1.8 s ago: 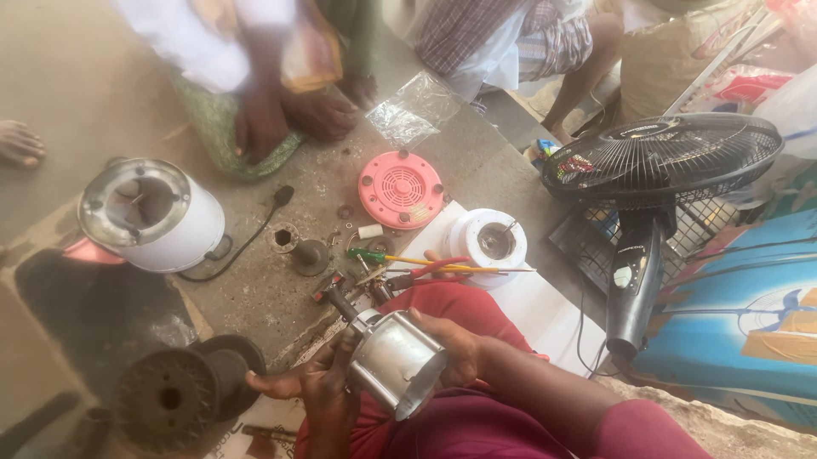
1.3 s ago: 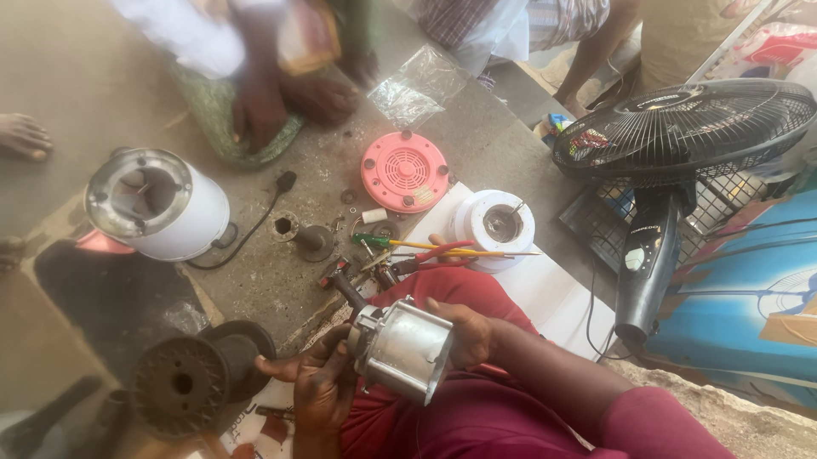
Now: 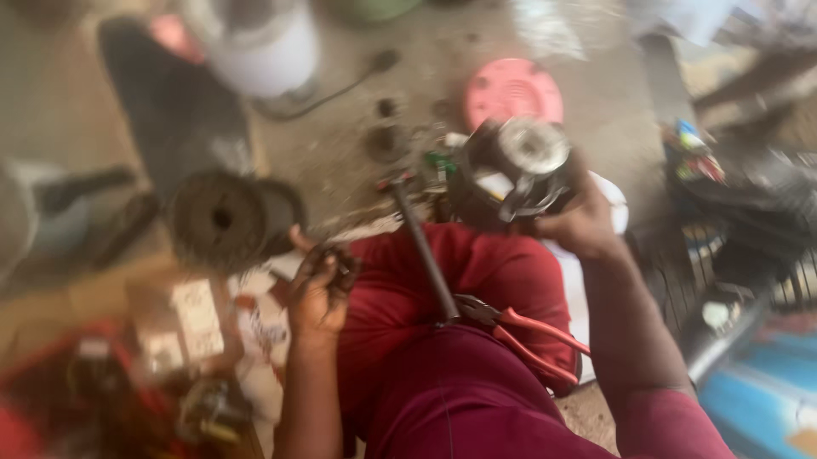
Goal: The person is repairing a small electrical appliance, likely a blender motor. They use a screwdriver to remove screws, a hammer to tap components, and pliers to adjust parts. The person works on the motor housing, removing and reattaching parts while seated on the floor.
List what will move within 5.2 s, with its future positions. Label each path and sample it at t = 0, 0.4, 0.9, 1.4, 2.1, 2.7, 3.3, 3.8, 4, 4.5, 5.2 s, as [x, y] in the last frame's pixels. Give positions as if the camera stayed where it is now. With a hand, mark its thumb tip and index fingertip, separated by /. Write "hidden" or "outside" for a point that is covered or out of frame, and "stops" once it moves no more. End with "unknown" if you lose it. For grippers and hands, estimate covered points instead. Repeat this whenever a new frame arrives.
steel blender jar with round base: [513, 175] [394, 106] [395, 113] [393, 113] [384, 109] [394, 115] stops
dark-handled hammer: [420, 247] [420, 247] [420, 247] [420, 247] [420, 247] [420, 247] [420, 247] [426, 234] [427, 238] [444, 238] [426, 120]
left hand: [332, 260]/[329, 247] [335, 288]/[336, 279] [345, 285]/[345, 276] [345, 285]/[346, 276] [353, 289]/[352, 275] [355, 251]/[360, 248] [386, 103]/[386, 93] [401, 99]/[399, 90] [402, 101]/[399, 89] [399, 100]/[396, 87] [391, 103]/[393, 99]
right hand: [517, 227]/[532, 147] [412, 158]/[438, 86] [404, 156]/[428, 98] [421, 149]/[433, 75] [408, 153]/[406, 70] [480, 167]/[478, 149] [441, 219]/[439, 209] [419, 215]/[423, 203] [415, 215]/[422, 207] [424, 215]/[427, 209] [459, 151]/[471, 105]

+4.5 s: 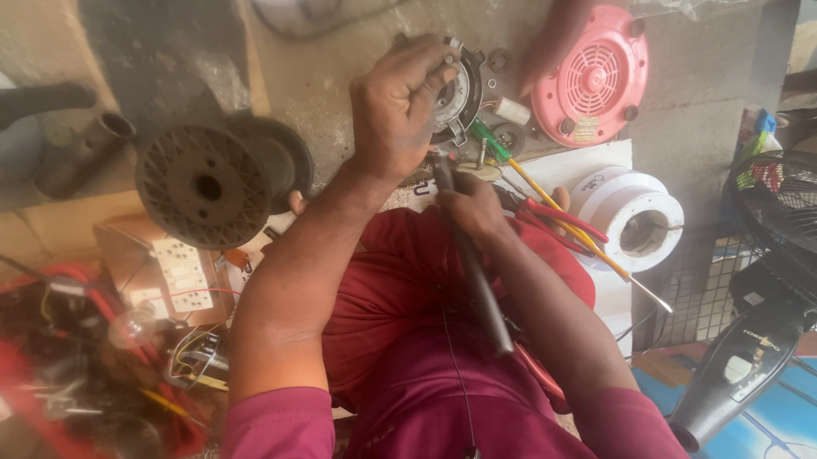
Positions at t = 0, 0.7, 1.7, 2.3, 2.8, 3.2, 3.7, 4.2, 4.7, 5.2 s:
dark-handled hammer: [470, 252] [540, 200] [547, 234] [555, 202] [568, 216] [576, 204] [561, 202] [517, 195] [525, 163] [511, 189]
left hand: [450, 68]/[449, 47] [436, 70]/[440, 63] [425, 74]/[439, 68] [437, 66]/[443, 55] [437, 63]/[443, 51] [432, 52]/[441, 32] [443, 57]/[453, 43] [431, 52]/[443, 46] stops
right hand: [442, 196]/[445, 182] [528, 180]/[558, 104] [463, 183]/[509, 90] [481, 172]/[531, 77] [546, 159]/[576, 81] [568, 152]/[605, 78] [551, 160]/[585, 83] [496, 153]/[515, 68] [519, 138]/[560, 42] [504, 137]/[527, 50]

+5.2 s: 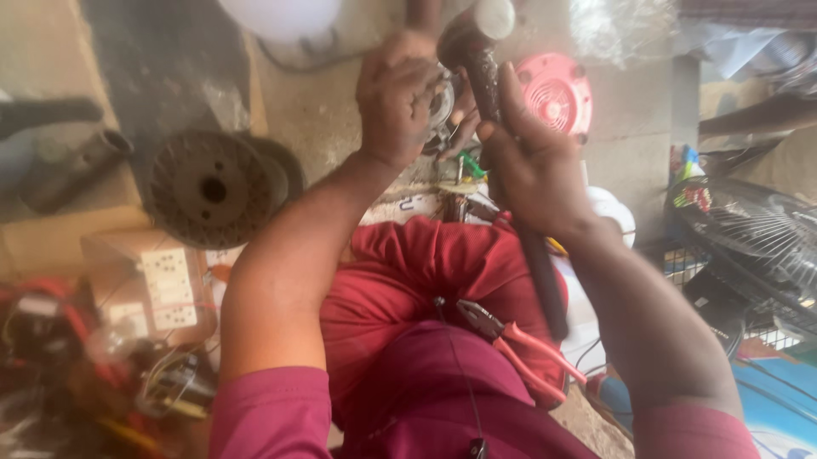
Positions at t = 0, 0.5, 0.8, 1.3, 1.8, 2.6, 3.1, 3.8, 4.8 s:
dark-handled hammer: [508, 159] [531, 145] [521, 164] [552, 128] [509, 143] [561, 161] [526, 157] [487, 164] [537, 139]
left hand: [433, 75]/[437, 72] [429, 74]/[433, 68] [428, 73]/[433, 70] [427, 77]/[431, 71] [425, 78]/[429, 73] [414, 76]/[428, 56] [436, 80]/[431, 74] [433, 78]/[426, 73] [444, 80]/[436, 67]
right hand: [494, 135]/[510, 66] [514, 119]/[530, 55] [501, 136]/[516, 66] [534, 108]/[557, 38] [516, 123]/[549, 48] [557, 127]/[571, 62] [509, 146]/[537, 77] [479, 136]/[494, 70] [525, 140]/[557, 71]

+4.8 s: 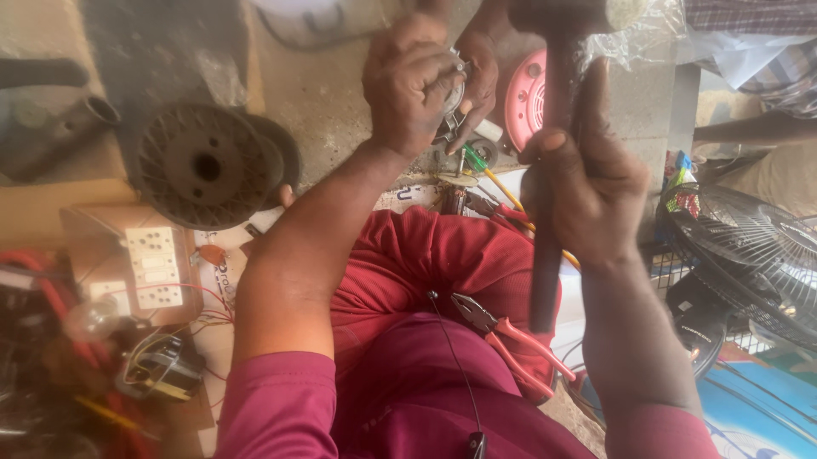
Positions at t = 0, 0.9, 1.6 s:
dark-handled hammer: [555, 140] [504, 168] [505, 176]
right hand: [543, 141]/[580, 73] [499, 146]/[518, 80] [490, 148]/[512, 89]

